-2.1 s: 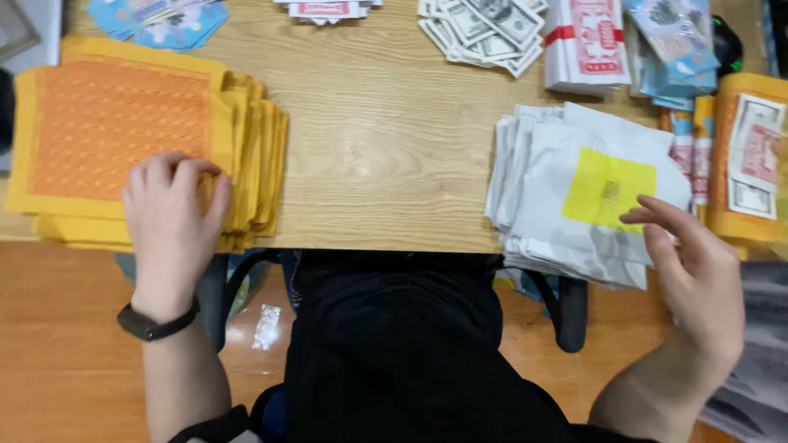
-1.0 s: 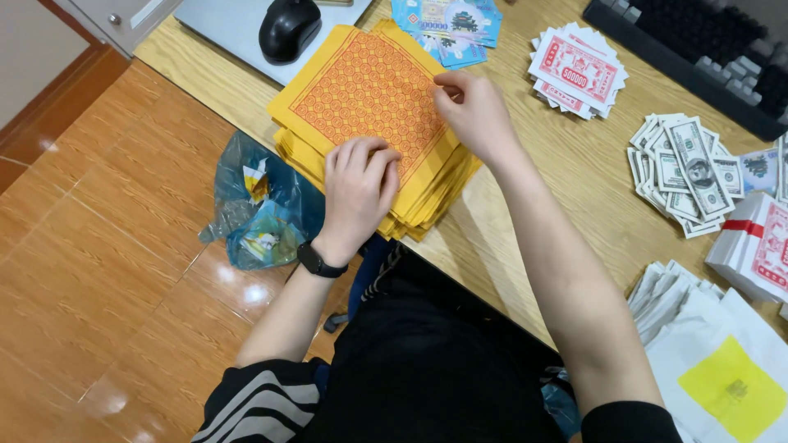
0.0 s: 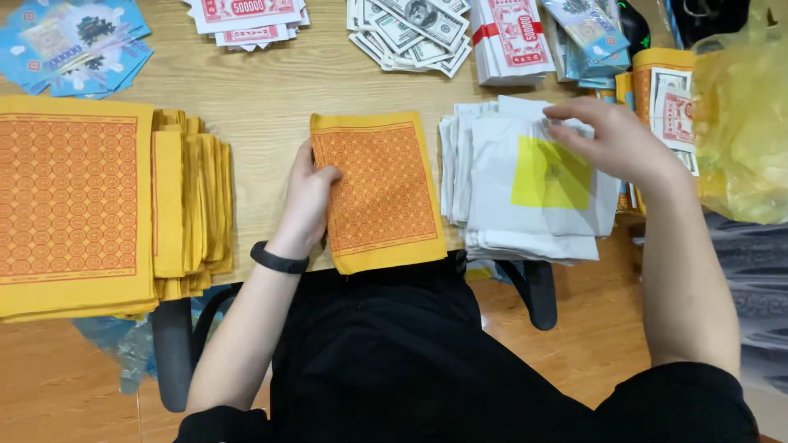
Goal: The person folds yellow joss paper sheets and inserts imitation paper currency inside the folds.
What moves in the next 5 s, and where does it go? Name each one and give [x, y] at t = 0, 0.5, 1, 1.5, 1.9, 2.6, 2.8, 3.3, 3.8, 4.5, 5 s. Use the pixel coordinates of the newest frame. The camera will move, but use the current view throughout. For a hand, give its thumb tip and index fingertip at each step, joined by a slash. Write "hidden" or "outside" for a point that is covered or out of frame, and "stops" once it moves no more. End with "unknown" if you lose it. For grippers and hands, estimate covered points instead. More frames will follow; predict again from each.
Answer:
yellow joss paper with red pattern: [377, 191] [385, 180] [342, 173] [328, 185] [387, 246] [381, 168] [390, 148] [381, 158] [438, 255] [398, 227] [316, 169]
white joss paper with yellow square: [552, 174] [549, 187] [430, 148] [387, 169] [385, 169] [390, 221] [404, 209] [394, 219] [426, 303] [403, 119] [342, 128]
left hand: [338, 175]/[333, 140] [345, 159]/[348, 124] [327, 136]/[335, 127] [321, 125]/[321, 124] [341, 137]/[336, 119] [355, 202]/[368, 148] [333, 212]/[334, 177] [333, 224]/[343, 198] [322, 325]/[379, 228] [408, 186]/[417, 190] [302, 143]/[308, 136]
right hand: [550, 131]/[543, 116] [530, 161]/[537, 142] [457, 114]/[459, 101] [397, 143]/[396, 118] [398, 138]/[403, 115] [426, 192]/[421, 189] [462, 176]/[463, 182] [451, 218]/[437, 189] [481, 199]/[462, 204] [417, 141]/[455, 88] [347, 225]/[349, 196]

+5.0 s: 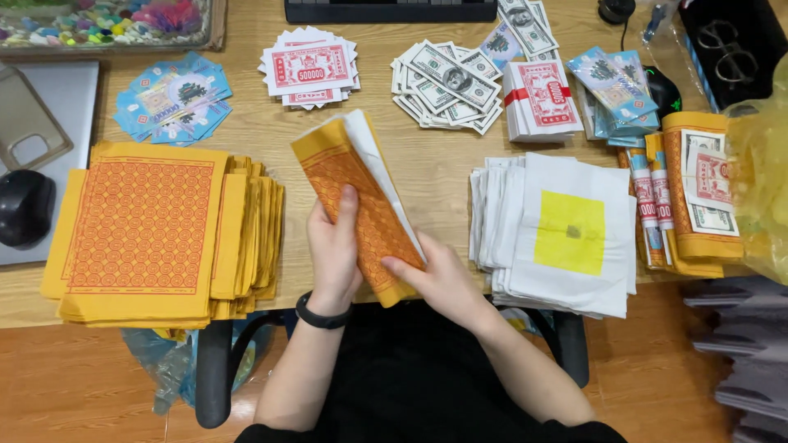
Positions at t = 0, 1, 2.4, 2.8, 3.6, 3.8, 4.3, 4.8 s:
yellow joss paper with red pattern: [357, 209] [347, 203] [334, 196] [343, 207] [359, 215] [355, 213] [289, 176] [306, 184]
white joss paper with yellow square: [382, 175] [367, 173] hidden hidden hidden hidden [296, 142] [297, 142]
imitation hundred-dollar bill: [454, 76] [441, 70] [320, 202] [329, 209] [327, 205] [323, 204] [272, 185] [299, 196]
blue imitation banknote: [179, 98] [179, 98] [179, 98] [179, 98] [251, 116] [273, 121] [336, 137] [327, 171]
left hand: [347, 187]/[352, 181] [341, 195]/[341, 182] [304, 183]/[332, 168] [330, 202]/[332, 186] [351, 203]/[361, 188] [347, 200]/[349, 181] [284, 185]/[277, 163] [300, 191]/[297, 168]
right hand: [380, 260]/[384, 235] [444, 78]/[446, 71] [354, 208]/[334, 212] [194, 91]/[192, 98] unknown

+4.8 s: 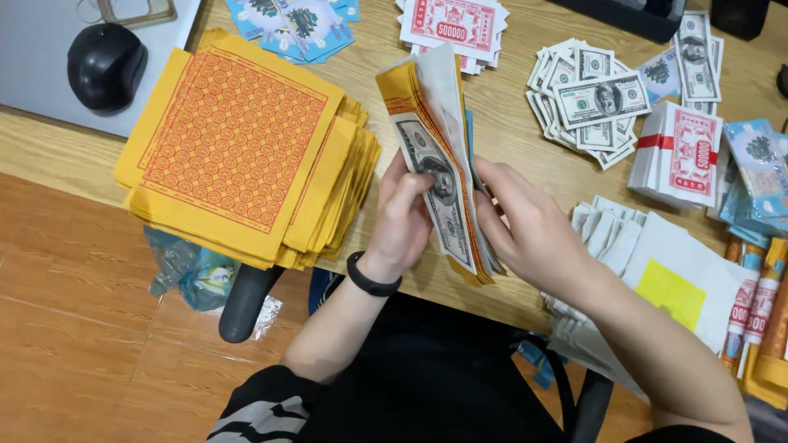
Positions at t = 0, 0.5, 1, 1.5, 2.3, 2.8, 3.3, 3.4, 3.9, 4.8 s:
yellow joss paper with red pattern: [437, 172] [403, 153] [416, 161] [438, 163] [496, 210] [480, 173] [500, 200] [506, 203] [561, 222] [517, 223]
white joss paper with yellow square: [448, 123] [417, 108] [436, 107] hidden hidden [520, 94] [521, 108] [527, 113] [585, 177] [555, 133]
imitation hundred-dollar bill: [438, 191] [403, 169] [417, 168] [442, 168] [501, 200] [484, 164] [501, 184] [510, 188] [553, 234] [521, 191]
blue imitation banknote: [475, 172] [437, 136] [453, 147] hidden hidden [536, 137] hidden hidden hidden hidden
red and white imitation banknote: [453, 21] [437, 21] [442, 38] [521, 165] [540, 226] [510, 204] [508, 218] [514, 222] [540, 269] [499, 237]
left hand: [429, 178]/[434, 151] [397, 158]/[394, 131] [408, 159]/[403, 130] [432, 163]/[423, 130] [497, 197]/[489, 159] [487, 196]/[464, 154] [502, 214]/[487, 177] [511, 222]/[497, 181] [549, 247]/[552, 206] [508, 218]/[517, 188]
right hand: [477, 199]/[463, 169] [449, 55]/[441, 17] [458, 14]/outside [533, 155]/[518, 107] [545, 216]/[524, 130] [524, 257]/[546, 190] [536, 231]/[559, 192] [549, 230]/[568, 201] [549, 254]/[576, 245] outside

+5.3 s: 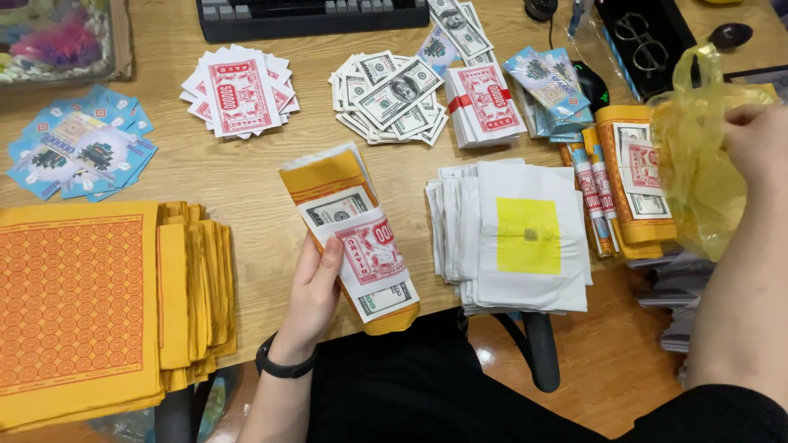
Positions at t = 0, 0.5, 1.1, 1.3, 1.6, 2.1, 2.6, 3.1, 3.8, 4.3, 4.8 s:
yellow joss paper with red pattern: [350, 240] [433, 304] [424, 319] [401, 283] [410, 259] [356, 223] [349, 217] [337, 237] [435, 183] [424, 179] [420, 175]
white joss paper with yellow square: [332, 153] [443, 270] [423, 267] [389, 216] [417, 216] [343, 184] [322, 182] hidden hidden hidden hidden
imitation hundred-dollar bill: [337, 212] [428, 311] [415, 327] [397, 270] [406, 263] hidden hidden hidden [449, 145] [437, 143] [431, 144]
red and white imitation banknote: [368, 251] [431, 338] [423, 354] [411, 302] [401, 288] [396, 262] [393, 248] [407, 230] [427, 207] [419, 204] [418, 204]
thin rubber band: hidden hidden hidden [426, 295] hidden hidden hidden hidden [423, 200] [418, 208] [403, 210]
left hand: [334, 245]/[341, 215] [405, 309]/[422, 269] [401, 314]/[425, 292] [378, 283]/[397, 252] [379, 277]/[381, 238] [390, 258]/[370, 252] [377, 252]/[363, 252] [333, 305]/[344, 222] [381, 249]/[366, 184] [364, 240]/[353, 185] [360, 246]/[353, 192]
right hand: [725, 117]/[725, 126] [454, 288]/[456, 285] [479, 315]/[452, 308] [486, 262]/[483, 224] [415, 280]/[423, 245] [393, 237]/[388, 244] [386, 230]/[385, 230] [374, 232]/[376, 230] [458, 172]/[455, 157] [448, 191]/[434, 214] [430, 207]/[430, 203]

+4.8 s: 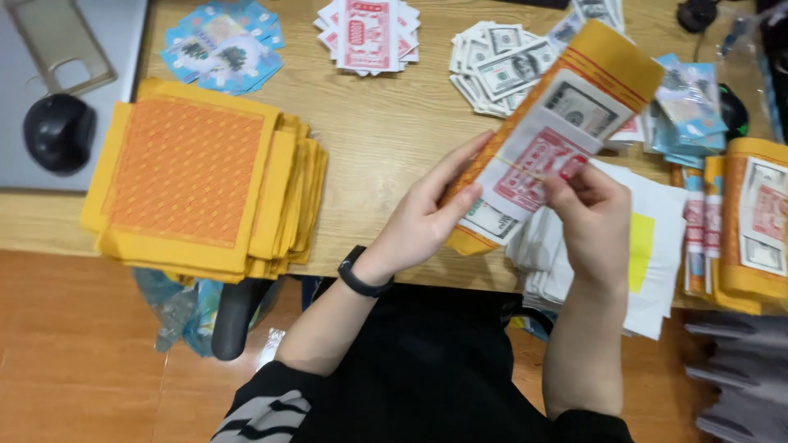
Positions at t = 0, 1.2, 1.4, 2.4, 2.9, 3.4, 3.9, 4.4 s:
yellow joss paper with red pattern: [554, 138] [705, 153] outside hidden hidden hidden hidden hidden
imitation hundred-dollar bill: [579, 108] [703, 206] outside hidden hidden hidden hidden hidden
red and white imitation banknote: [540, 167] [691, 141] [787, 163] hidden hidden hidden hidden hidden
yellow joss paper with red pattern: [185, 172] [185, 172] [185, 172] [185, 172] [196, 153] [191, 142] [184, 135] [328, 163]
left hand: [478, 188]/[486, 135] [503, 220]/[503, 173] [486, 216]/[492, 178] [371, 190]/[379, 178] [270, 186]/[228, 156] [226, 177]/[216, 172] [220, 173]/[211, 175] [222, 153]/[220, 142]
right hand: [546, 176]/[545, 174] [682, 232]/[697, 208] [776, 236]/[776, 224] unknown

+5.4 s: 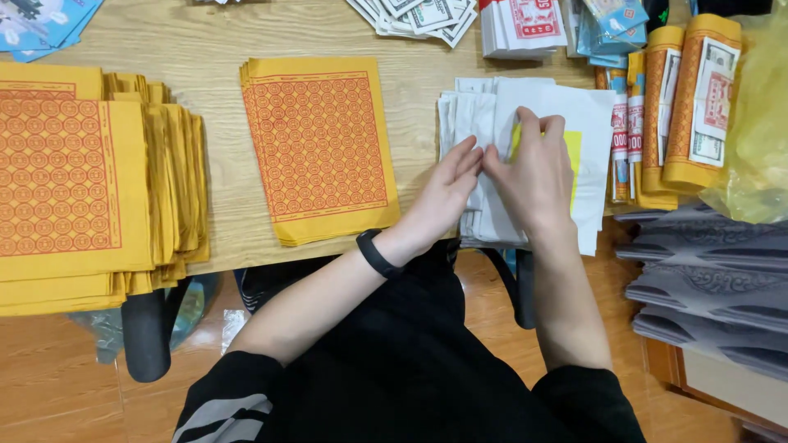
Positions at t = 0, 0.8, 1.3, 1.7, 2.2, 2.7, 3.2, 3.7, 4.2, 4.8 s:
yellow joss paper with red pattern: [320, 148] [320, 148] [320, 148] [320, 148] [320, 148] [320, 148] [320, 148] [320, 148] [353, 66] [363, 131]
white joss paper with yellow square: [554, 164] [352, 134] [313, 149] [313, 149] [314, 148] [320, 151] [320, 151] [318, 154] [326, 141] [347, 165]
left hand: [472, 180]/[472, 137] [299, 116]/[307, 85] [275, 131]/[239, 82] [276, 130]/[225, 91] [302, 154]/[280, 113] [306, 115]/[309, 77] [325, 84]/[304, 47] [328, 85]/[306, 77] [252, 74]/[253, 62] [270, 159]/[273, 132]
right hand: [492, 151]/[524, 113] [380, 201]/[367, 188] [365, 184]/[359, 170] [379, 156]/[393, 116] [360, 161]/[362, 132] [357, 168]/[364, 152] [318, 200]/[320, 159] [320, 204]/[319, 165] [412, 157]/[451, 116] [391, 177]/[401, 162]

